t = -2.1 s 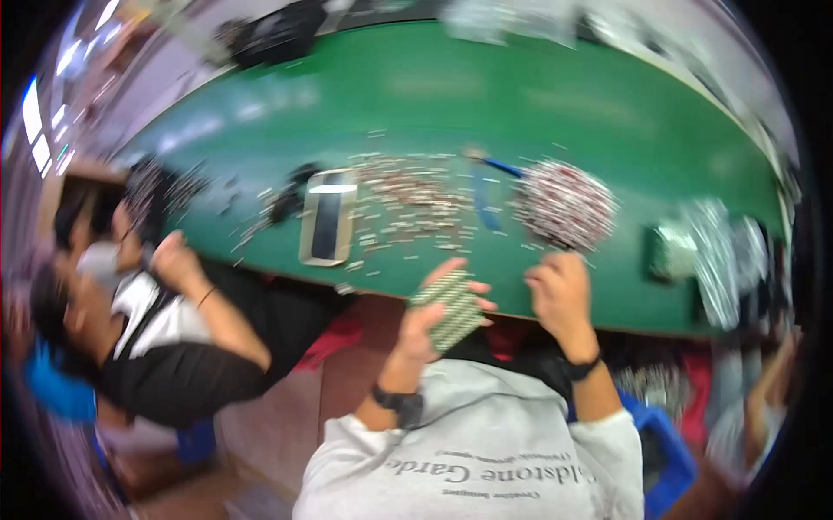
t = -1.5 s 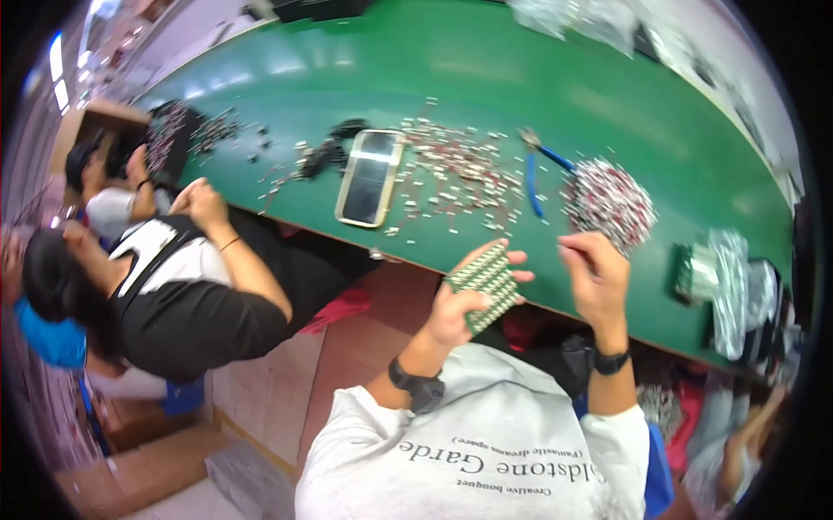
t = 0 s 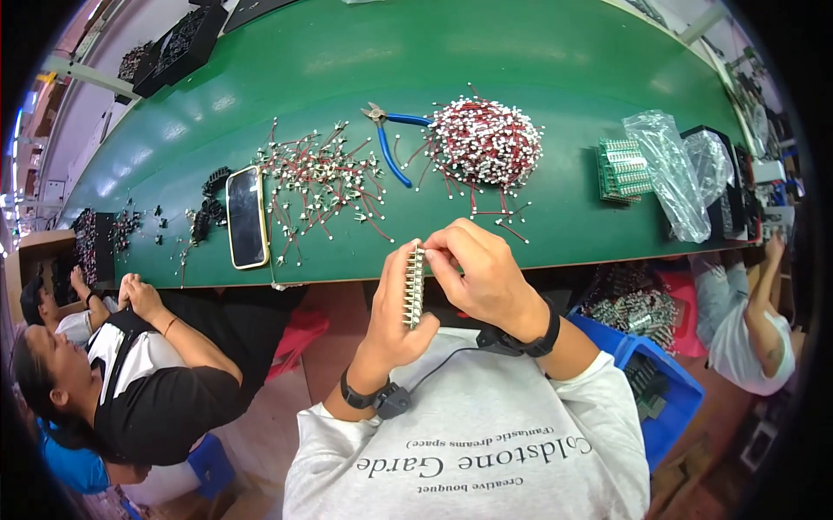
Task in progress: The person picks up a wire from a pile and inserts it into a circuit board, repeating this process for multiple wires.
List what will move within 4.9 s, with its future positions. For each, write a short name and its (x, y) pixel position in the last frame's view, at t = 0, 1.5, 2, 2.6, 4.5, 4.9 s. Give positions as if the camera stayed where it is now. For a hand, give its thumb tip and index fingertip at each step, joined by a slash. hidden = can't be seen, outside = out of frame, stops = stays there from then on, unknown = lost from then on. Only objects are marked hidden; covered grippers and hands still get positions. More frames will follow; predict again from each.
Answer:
green circuit board panel: (414, 287) (426, 270) stops
red wire with white connectors: (424, 250) (456, 224) stops
red wire with white connectors: hidden (487, 214) (448, 238) (446, 241) stops
left hand: (423, 315)/(412, 242) (430, 286)/(433, 226) (434, 288)/(433, 227) (436, 293)/(432, 230) stops
right hand: (433, 253)/(437, 248) (498, 214)/(497, 208) (450, 246)/(451, 239) (447, 249)/(451, 243) (452, 256)/(462, 258) (447, 262)/(455, 261)

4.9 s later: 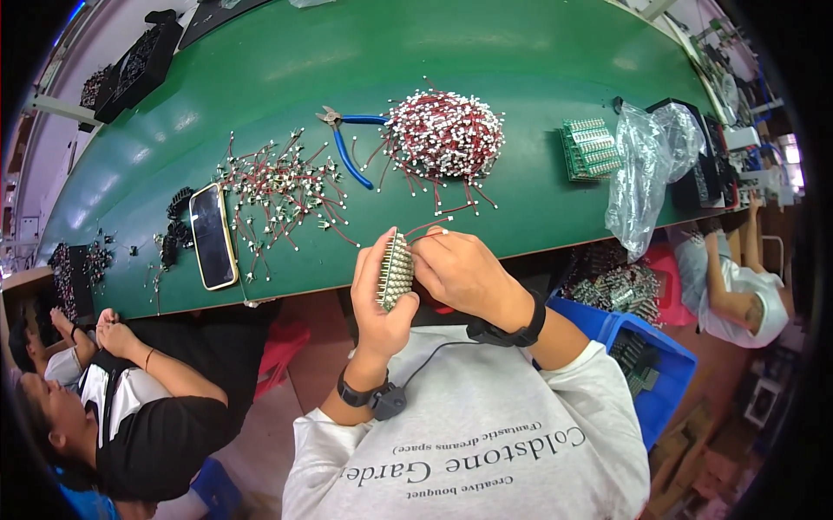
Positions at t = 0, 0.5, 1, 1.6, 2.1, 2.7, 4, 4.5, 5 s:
green circuit board panel: (396, 272) (384, 275) (354, 272) (379, 267) (382, 269) (380, 271) (361, 266) (377, 270) (399, 254)
red wire with white connectors: (427, 225) (412, 230) (366, 212) (397, 207) (402, 211) (398, 218) (363, 202) (388, 207) hidden
red wire with white connectors: (416, 244) (402, 247) (388, 235) (401, 222) (408, 223) (405, 231) (372, 214) (396, 220) hidden
red wire with white connectors: hidden (456, 207) (443, 209) (408, 247) (409, 247) (404, 249) (391, 219) (409, 224) hidden
red wire with white connectors: hidden hidden hidden hidden hidden hidden (409, 237) (412, 253) (427, 232)
left hand: (406, 298)/(394, 233) (393, 299)/(380, 236) (359, 289)/(346, 230) (384, 289)/(368, 223) (394, 290)/(371, 224) (386, 295)/(373, 228) (370, 283)/(346, 224) (388, 293)/(359, 226) (417, 289)/(384, 221)
right hand: (417, 261)/(425, 259) (408, 255)/(408, 250) (449, 212)/(448, 203) (411, 252)/(417, 247) (416, 254)/(420, 250) (412, 259)/(415, 255) (420, 268)/(414, 263) (413, 259)/(422, 248) (430, 245)/(422, 231)

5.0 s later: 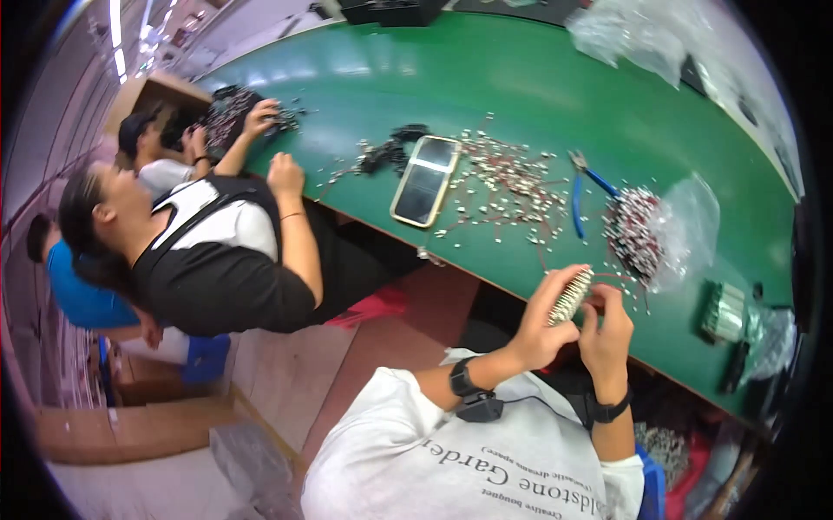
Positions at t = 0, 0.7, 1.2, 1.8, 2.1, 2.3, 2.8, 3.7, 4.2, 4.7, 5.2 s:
green circuit board panel: (570, 296) (554, 286) (546, 286) (535, 278) (538, 281) (551, 284) (551, 291) (514, 275) (526, 277) (527, 281) (544, 291)
red wire with white connectors: hidden hidden hidden (560, 232) (569, 240) (585, 252) (595, 270) (548, 240) (561, 250) (575, 259) (589, 269)
red wire with white connectors: hidden hidden hidden (561, 245) (570, 254) (586, 266) (572, 260) (548, 251) hidden hidden hidden
red wire with white connectors: hidden hidden hidden (576, 254) (583, 263) (593, 274) (579, 267) (554, 255) hidden hidden hidden
red wire with white connectors: (592, 294) (587, 301) (582, 300) (583, 272) (588, 279) (597, 288) (582, 286) (555, 283) (561, 298) (570, 292) hidden
red wire with white connectors: hidden (631, 293) (636, 273) (585, 290) (576, 294) (571, 306) (581, 278) (558, 271) hidden hidden hidden
red wire with white connectors: hidden hidden hidden hidden hidden hidden hidden (622, 285) (612, 276) (605, 293) (573, 280)
left hand: (564, 331)/(575, 265) (552, 306)/(562, 254) (545, 304)/(552, 249) (538, 298)/(548, 248) (541, 306)/(551, 255) (552, 309)/(557, 247) (556, 311)/(564, 258) (520, 287)/(519, 233) (529, 297)/(533, 243) (533, 296)/(531, 237) (552, 305)/(556, 253)
right hand: (587, 305)/(590, 290) (632, 303)/(634, 295) (644, 270)/(646, 272) (589, 303)/(591, 298) (578, 301)/(581, 297) (571, 310)/(577, 306) (583, 281)/(588, 279) (628, 294)/(629, 288) (619, 272)/(620, 270) (613, 294)/(613, 286) (574, 289)/(580, 283)

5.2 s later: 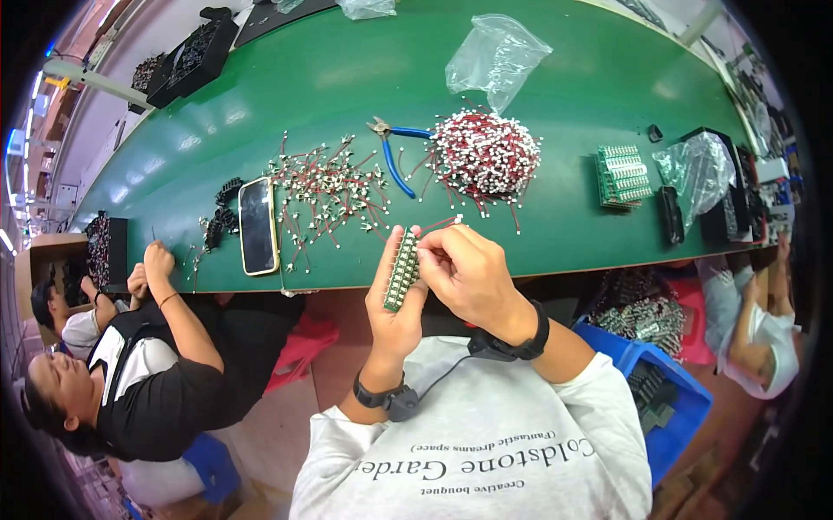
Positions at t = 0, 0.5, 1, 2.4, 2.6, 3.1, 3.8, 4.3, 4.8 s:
green circuit board panel: (404, 269) (408, 269) (414, 272) (408, 265) (415, 268) (419, 268) (416, 266) (384, 271) (379, 264)
red wire with white connectors: hidden hidden hidden (429, 255) (447, 255) (442, 246) (429, 238) hidden hidden
red wire with white connectors: hidden hidden hidden hidden hidden hidden hidden (465, 153) (414, 246)
left hand: (419, 277)/(396, 228) (424, 276)/(401, 228) (420, 284)/(409, 233) (419, 274)/(400, 223) (426, 277)/(406, 225) (432, 279)/(413, 227) (422, 279)/(412, 231) (392, 275)/(370, 231) (389, 270)/(364, 225)
right hand: (425, 255)/(427, 246) (428, 254)/(432, 246) (434, 255)/(438, 247) (449, 266)/(435, 256) (445, 258)/(450, 245) (443, 250)/(460, 250) (434, 244)/(435, 229) (467, 154)/(473, 150) (425, 243)/(423, 239)

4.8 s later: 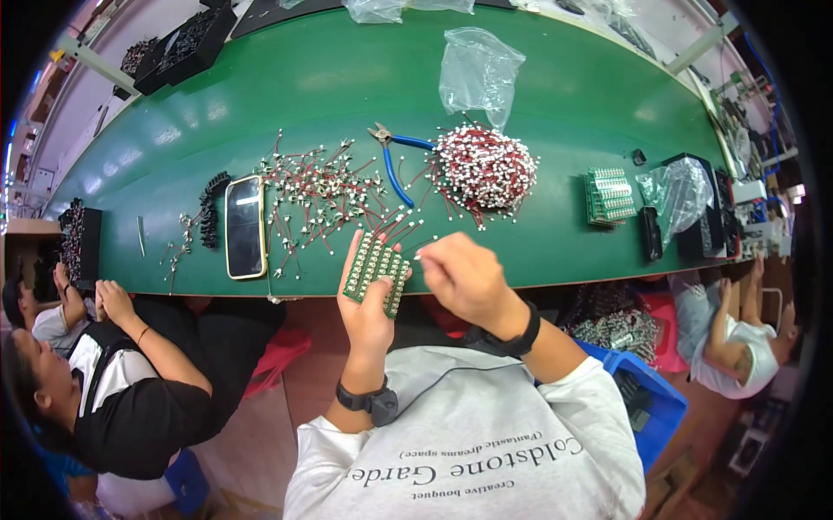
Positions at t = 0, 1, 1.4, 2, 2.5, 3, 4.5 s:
green circuit board panel: (376, 273) (399, 277) (396, 284) (345, 284) (357, 276) (368, 275) (371, 277)
red wire with white connectors: hidden hidden hidden (421, 206) (389, 266) (390, 257) (401, 257)
left hand: (387, 279)/(361, 232) (408, 289)/(388, 236) (403, 304)/(385, 246) (357, 297)/(325, 245) (377, 285)/(353, 245) (389, 286)/(371, 249) (389, 290)/(375, 257)
right hand: (430, 254)/(430, 249) (420, 267)/(424, 264) (416, 269)/(421, 267) (425, 211)/(422, 204) (401, 268)/(399, 261) (394, 265)/(398, 258) (407, 266)/(411, 259)

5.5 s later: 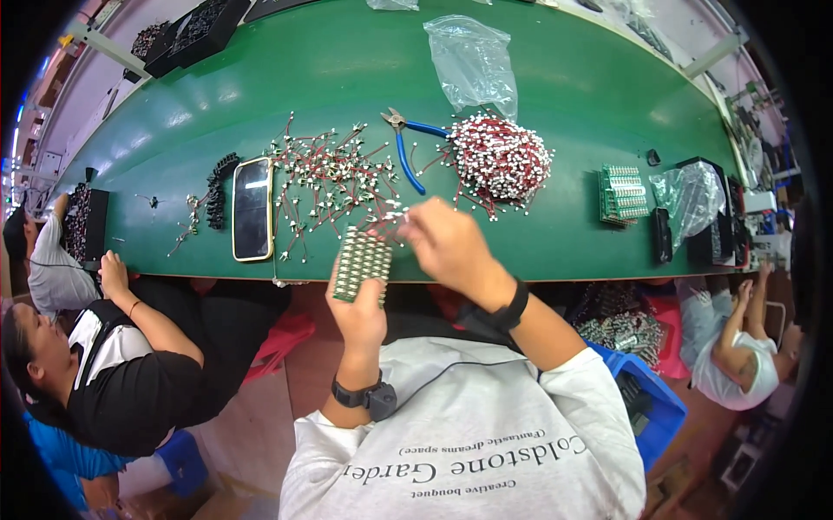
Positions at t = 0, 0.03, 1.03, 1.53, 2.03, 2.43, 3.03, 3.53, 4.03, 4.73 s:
green circuit board panel: (363, 265) (353, 267) (366, 261) (378, 258) (385, 262) (394, 263) (392, 264) (352, 266) (381, 260) (403, 264)
red wire with white connectors: hidden hidden (431, 238) (419, 264) (422, 249) (423, 247) (417, 249) hidden hidden hidden
red wire with white connectors: hidden hidden (457, 213) (457, 213) (457, 213) (457, 213) (457, 213) (445, 221) (426, 262) (426, 245)
left hand: (380, 280)/(360, 235) (371, 279)/(350, 235) (381, 278)/(361, 229) (397, 274)/(379, 225) (398, 278)/(377, 232) (407, 281)/(384, 231) (401, 280)/(382, 229) (369, 280)/(348, 232) (397, 277)/(379, 229) (427, 268)/(394, 219)
right hand: (413, 229)/(413, 222) (422, 212)/(420, 204) (452, 232)/(445, 224) (426, 269)/(429, 263) (427, 256)/(428, 251) (427, 256)/(430, 255) (424, 255)/(429, 255) (452, 228)/(452, 222) (433, 266)/(433, 261) (424, 253)/(430, 247)

